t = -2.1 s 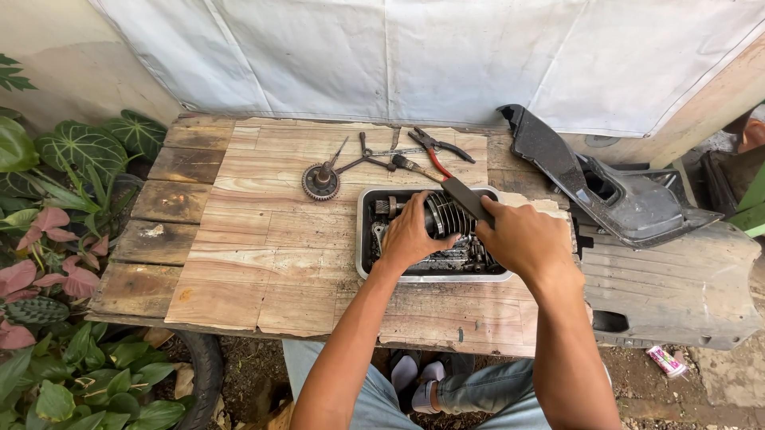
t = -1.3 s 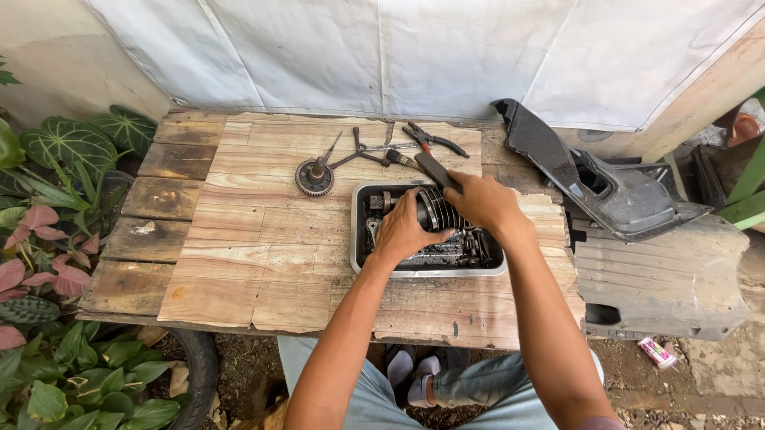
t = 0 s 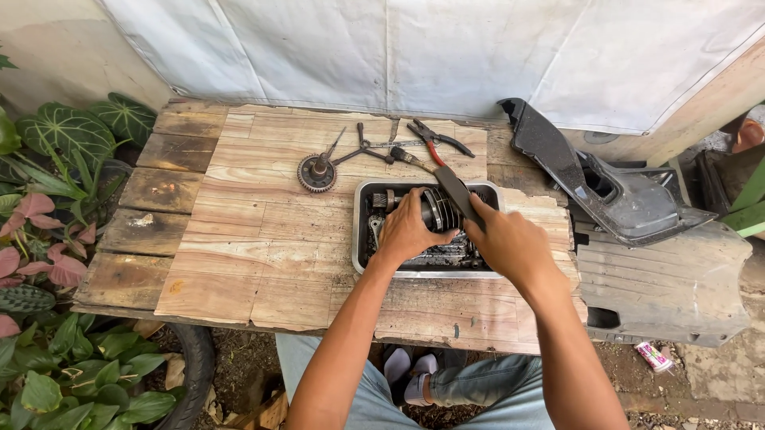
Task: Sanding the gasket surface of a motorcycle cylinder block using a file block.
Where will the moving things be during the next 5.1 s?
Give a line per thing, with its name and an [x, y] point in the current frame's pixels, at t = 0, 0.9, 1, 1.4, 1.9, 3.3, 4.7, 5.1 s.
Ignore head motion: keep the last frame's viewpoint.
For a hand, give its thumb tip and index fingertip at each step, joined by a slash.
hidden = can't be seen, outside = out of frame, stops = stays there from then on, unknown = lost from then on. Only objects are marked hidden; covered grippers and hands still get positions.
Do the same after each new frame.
long flat dark file block: [459, 195] [451, 185] [437, 174] [449, 187] [449, 197] [434, 174] [446, 199] [441, 186]
right hand: [463, 222]/[472, 203] [460, 201]/[463, 194] [445, 188]/[447, 180] [462, 206]/[465, 205] [462, 224]/[460, 203] [440, 193]/[446, 183] [449, 223]/[456, 206] [455, 203]/[464, 197]

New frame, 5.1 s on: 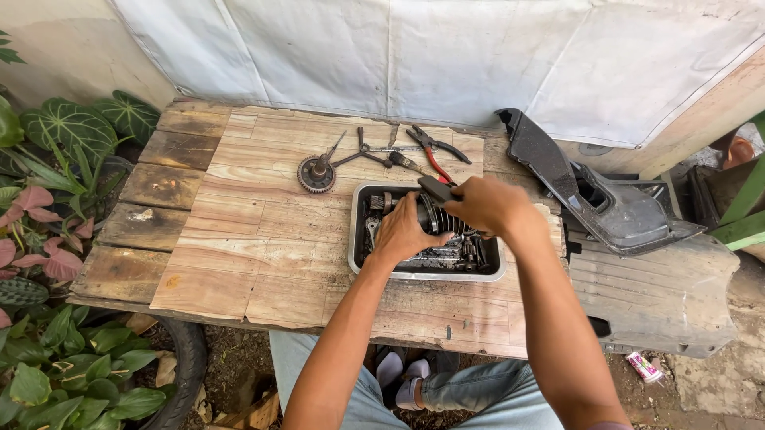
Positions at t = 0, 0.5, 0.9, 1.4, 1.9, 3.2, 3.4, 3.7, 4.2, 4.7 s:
long flat dark file block: [440, 191] [436, 187] [429, 181] [429, 183] [429, 177] [455, 187] [439, 175] [453, 191] [451, 189] [457, 193]
right hand: [453, 207]/[461, 202] [451, 204]/[459, 204] [436, 199]/[447, 198] [441, 198]/[450, 190] [439, 197]/[444, 188] [478, 202]/[480, 209] [452, 189]/[457, 192] [470, 216]/[466, 205] [464, 216]/[463, 204] [475, 215]/[477, 210]

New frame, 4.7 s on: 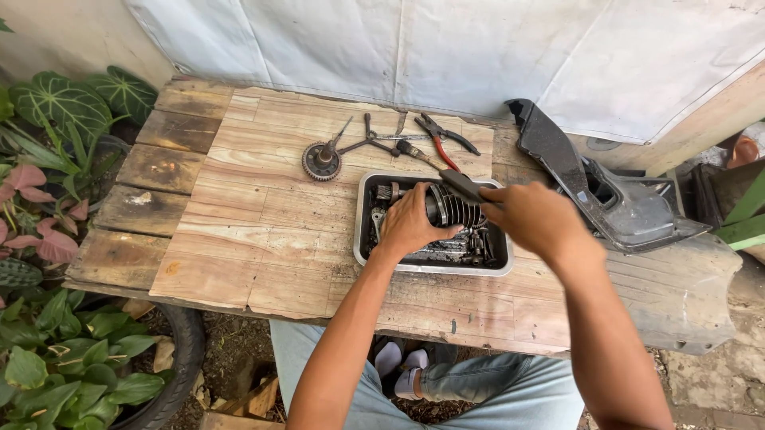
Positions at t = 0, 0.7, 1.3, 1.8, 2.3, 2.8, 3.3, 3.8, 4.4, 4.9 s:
long flat dark file block: [466, 188] [477, 184] [473, 180] [469, 182] [463, 173] [454, 166] [459, 163] [482, 171] [478, 178] [476, 174]
right hand: [485, 211]/[485, 205] [498, 207]/[495, 202] [490, 200]/[491, 193] [491, 209]/[485, 200] [481, 201]/[475, 190] [471, 192]/[465, 176] [471, 190]/[467, 175] [501, 199]/[500, 176] [487, 203]/[492, 192] [497, 191]/[497, 188]

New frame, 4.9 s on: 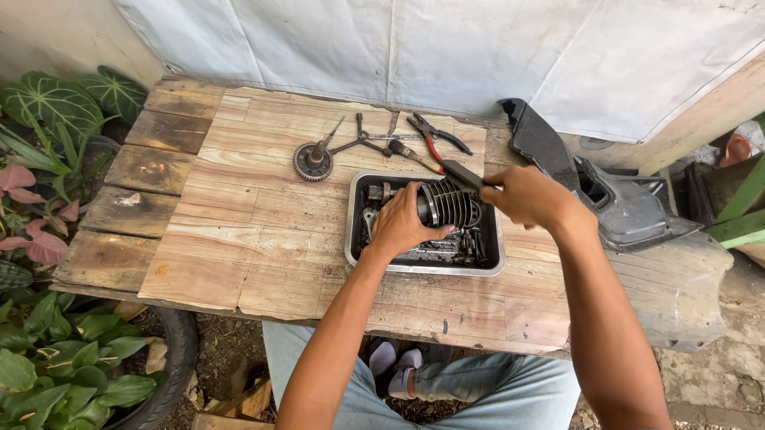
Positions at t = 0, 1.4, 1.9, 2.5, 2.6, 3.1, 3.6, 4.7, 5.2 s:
finned motorcycle cylinder block: [448, 204] [447, 205] [447, 217] [449, 223] [448, 223] [450, 218] [450, 214] [442, 213] [451, 210]
long flat dark file block: [466, 177] [453, 170] [472, 199] [477, 217] [471, 201] [481, 202] [488, 209] [453, 201] [508, 203]
left hand: [448, 231]/[420, 187] [449, 234]/[422, 184] [450, 248]/[434, 190] [446, 251]/[434, 195] [445, 250]/[434, 195] [447, 248]/[434, 195] [450, 246]/[434, 191] stops
right hand: [487, 193]/[487, 191] [462, 187]/[471, 178] [477, 233]/[485, 210] [480, 249]/[490, 225] [475, 231]/[484, 208] [480, 243]/[494, 217] [478, 251]/[496, 227] [450, 240]/[466, 211] [477, 235]/[500, 218]

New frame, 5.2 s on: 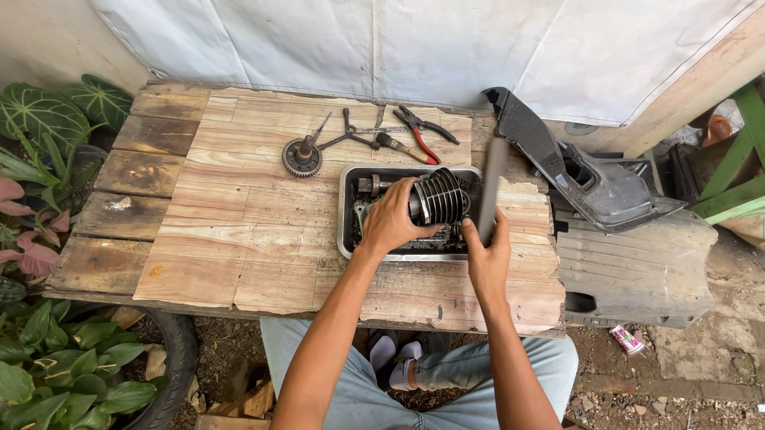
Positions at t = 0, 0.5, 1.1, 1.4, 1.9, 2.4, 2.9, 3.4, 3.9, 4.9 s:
long flat dark file block: [491, 188] [481, 178] [484, 175] [482, 169] [463, 169] [434, 172] [482, 199] [469, 208] [474, 224] [466, 202]
right hand: [462, 220]/[485, 203] [457, 209]/[467, 206] [454, 212]/[467, 206] [443, 215]/[470, 197] [436, 215]/[459, 199] [415, 215]/[440, 197] [482, 227]/[493, 205] [476, 240]/[482, 214] [479, 258]/[484, 232] [471, 231]/[477, 209]

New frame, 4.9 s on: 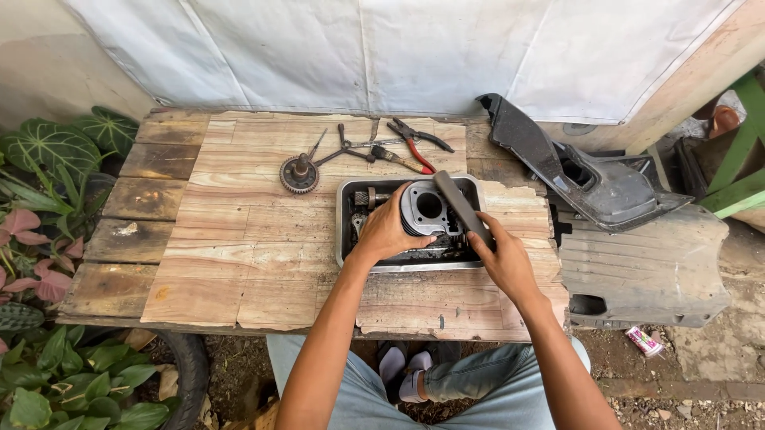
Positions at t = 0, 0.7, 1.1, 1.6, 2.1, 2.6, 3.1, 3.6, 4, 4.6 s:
long flat dark file block: [461, 208] [462, 201] [456, 203] [442, 200] [443, 199] [447, 203] [459, 201] [459, 200] [429, 205] [444, 198]
right hand: [467, 236]/[473, 214] [458, 226]/[466, 211] [482, 216]/[475, 198] [469, 210]/[459, 190] [471, 209]/[461, 190] [476, 211]/[468, 193] [486, 212]/[477, 193] [487, 210]/[478, 191] [460, 210]/[447, 191] [471, 209]/[462, 189]

